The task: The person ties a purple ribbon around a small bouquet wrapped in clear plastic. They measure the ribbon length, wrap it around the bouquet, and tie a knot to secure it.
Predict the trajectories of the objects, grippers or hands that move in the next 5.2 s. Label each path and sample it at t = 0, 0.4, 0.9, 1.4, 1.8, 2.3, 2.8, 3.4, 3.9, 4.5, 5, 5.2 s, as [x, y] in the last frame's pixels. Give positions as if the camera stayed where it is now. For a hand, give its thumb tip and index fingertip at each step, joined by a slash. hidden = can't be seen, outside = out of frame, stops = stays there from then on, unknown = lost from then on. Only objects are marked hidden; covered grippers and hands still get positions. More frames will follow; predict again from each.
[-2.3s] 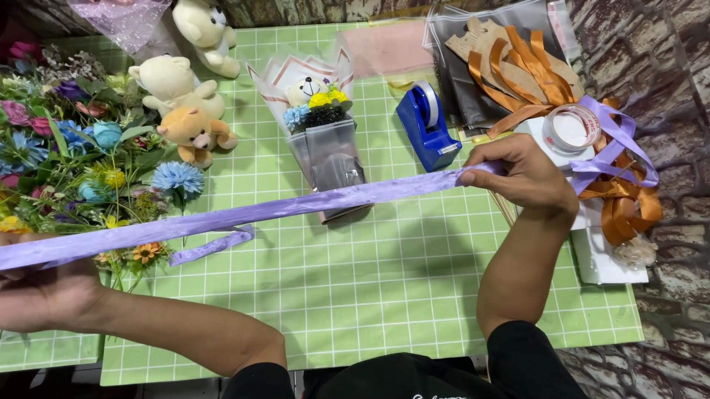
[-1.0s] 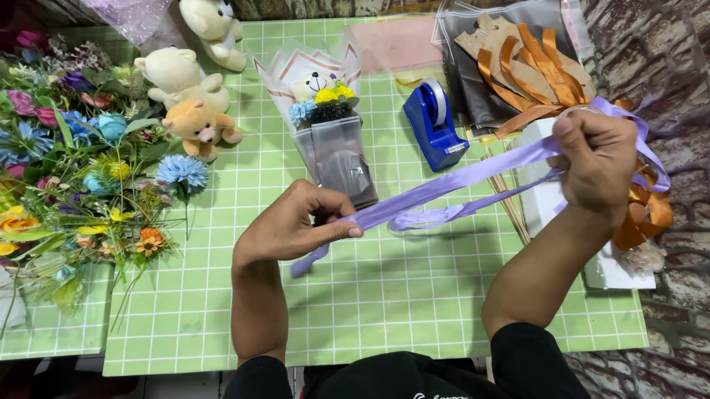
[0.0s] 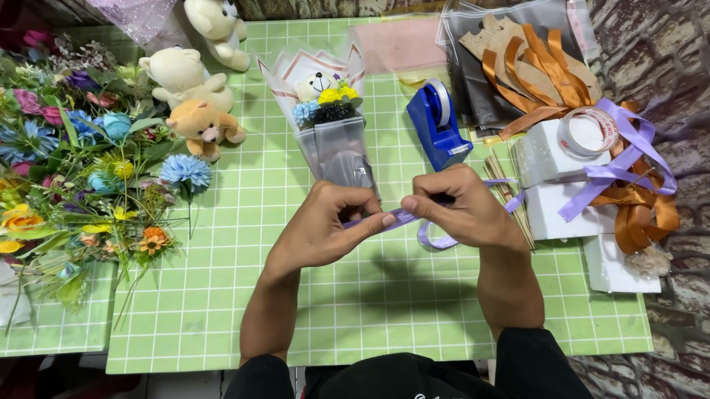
purple satin ribbon: [397, 218] [434, 186] [412, 174] [396, 231] [392, 257] [389, 256] [394, 256] [400, 243] [398, 242] [398, 242] [400, 242] [402, 234]
left hand: [392, 219]/[381, 230] [344, 202]/[339, 213] [309, 176]/[308, 179] [332, 173]/[332, 181] [386, 221]/[377, 193] [385, 208]/[381, 206] [385, 205]/[384, 205] [405, 223]/[395, 205] [392, 213]/[397, 213] [393, 219]/[392, 216] [397, 219]/[396, 210] [408, 229]/[403, 213]
right hand: [401, 198]/[436, 222] [498, 149]/[514, 187] [468, 169]/[471, 174] [416, 216]/[397, 180] [382, 214]/[394, 215] [394, 213]/[395, 218] [398, 206]/[397, 209] [398, 199]/[399, 201] [393, 214]/[398, 208] [390, 213]/[395, 214] [400, 213]/[403, 204] [416, 199]/[422, 193]

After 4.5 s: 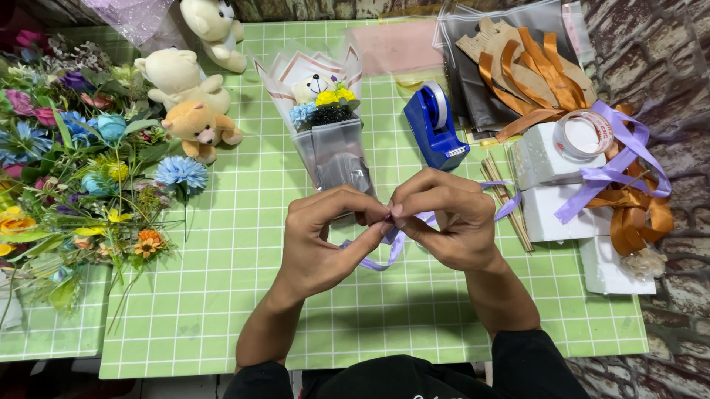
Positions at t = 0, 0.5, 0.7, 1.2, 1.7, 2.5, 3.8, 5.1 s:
purple satin ribbon: [396, 244] [398, 244] [400, 236] [433, 195] [402, 179] [369, 228] [388, 211] [394, 201]
left hand: [391, 221]/[390, 218] [395, 221]/[393, 212] [406, 231]/[401, 215] [387, 215]/[384, 233] [329, 211]/[329, 228] [359, 178]/[344, 162] [364, 171]/[372, 176] [342, 166]/[359, 172]
right hand: [388, 215]/[393, 216] [398, 215]/[401, 206] [413, 201]/[420, 195] [528, 123]/[527, 118] [606, 92]/[622, 88] [413, 191]/[365, 142] [419, 170]/[380, 130] [402, 200]/[360, 156]

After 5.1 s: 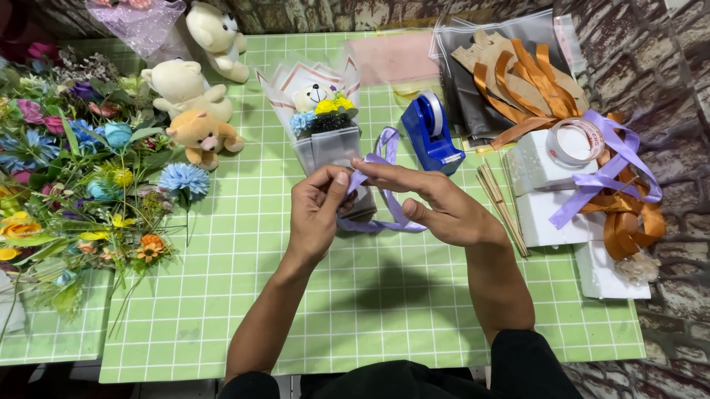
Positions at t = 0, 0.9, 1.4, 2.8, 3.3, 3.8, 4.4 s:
purple satin ribbon: [390, 205] [375, 198] [387, 204] [406, 200] [396, 189] [407, 182] [414, 190]
left hand: [341, 172]/[357, 177] [372, 189]/[368, 196] [377, 194]/[376, 199] [399, 213]/[391, 192] [391, 208]/[386, 207] [390, 208]/[392, 221] [389, 257]/[386, 258]
right hand: [397, 204]/[357, 162] [392, 214]/[356, 165] [406, 216]/[366, 173] [406, 179]/[415, 135] [398, 186]/[410, 147] [429, 147]/[444, 112] [444, 129]/[461, 95]

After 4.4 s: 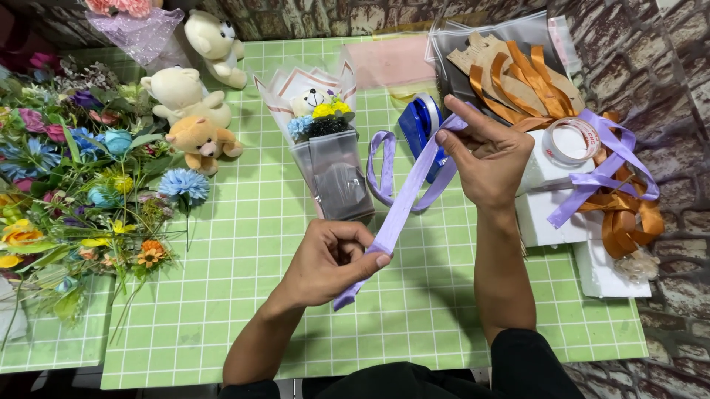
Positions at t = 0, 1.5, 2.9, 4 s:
purple satin ribbon: [410, 191] [371, 197] [379, 186] [329, 204]
left hand: [387, 257]/[384, 258] [343, 202]/[335, 217] [340, 215]/[334, 201] [224, 237]/[225, 259]
right hand: [439, 130]/[455, 96] [380, 181]/[405, 198] [545, 103]/[520, 121] [608, 92]/[592, 97]

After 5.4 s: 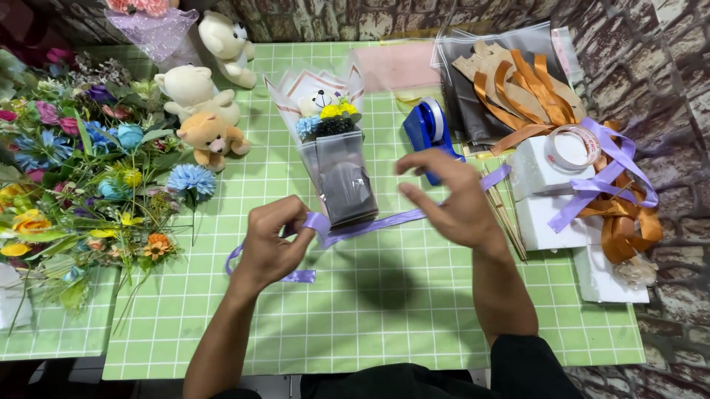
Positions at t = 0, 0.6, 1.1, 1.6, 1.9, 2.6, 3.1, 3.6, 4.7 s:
purple satin ribbon: [333, 234] [366, 214] [375, 201] [379, 207] [356, 188] [338, 185] [327, 178] [343, 180] [339, 171]
small wrapped teddy bear bouquet: [333, 146] [333, 146] [333, 146] [333, 146] [333, 146] [333, 146] [333, 146] [333, 146] [327, 132]
left hand: [310, 218]/[297, 234] [342, 221]/[350, 199] [283, 222]/[284, 236] [377, 202]/[387, 197] [328, 185]/[325, 195] [284, 199]/[280, 209] [244, 189]/[240, 202] [327, 207]/[317, 180] [327, 200]/[308, 174]
right hand: [401, 183]/[397, 164] [388, 202]/[398, 215] [476, 161]/[490, 181] [374, 198]/[387, 208] [389, 174]/[398, 187] [393, 167]/[399, 168] [403, 161]/[409, 158] [372, 178]/[368, 169] [360, 168]/[363, 161]

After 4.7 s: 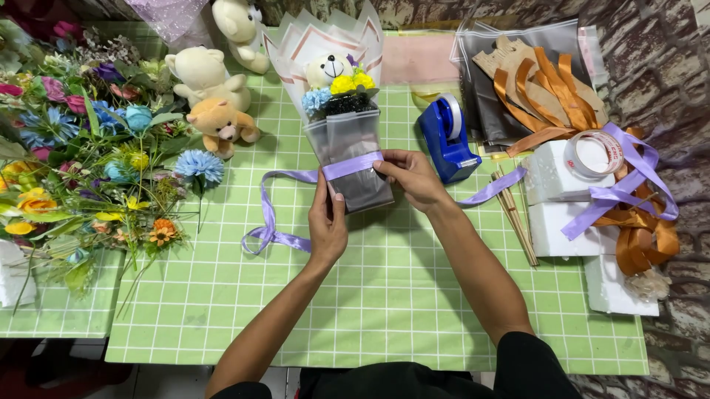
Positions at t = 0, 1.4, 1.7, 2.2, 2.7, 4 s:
purple satin ribbon: [352, 165] [364, 160] [367, 154] [366, 158] [363, 169] [360, 177]
small wrapped teddy bear bouquet: [342, 124] [385, 109] [393, 103] [390, 107] [372, 118] [356, 133]
left hand: [338, 194]/[320, 167] [354, 177]/[354, 174] [358, 194]/[361, 188] [282, 175]/[267, 190] [359, 176]/[343, 161] [342, 179]/[326, 177]
right hand: [373, 163]/[376, 155] [388, 161]/[391, 171] [391, 152]/[392, 163] [392, 158]/[395, 168] [375, 167]/[379, 176] [454, 164]/[453, 159]

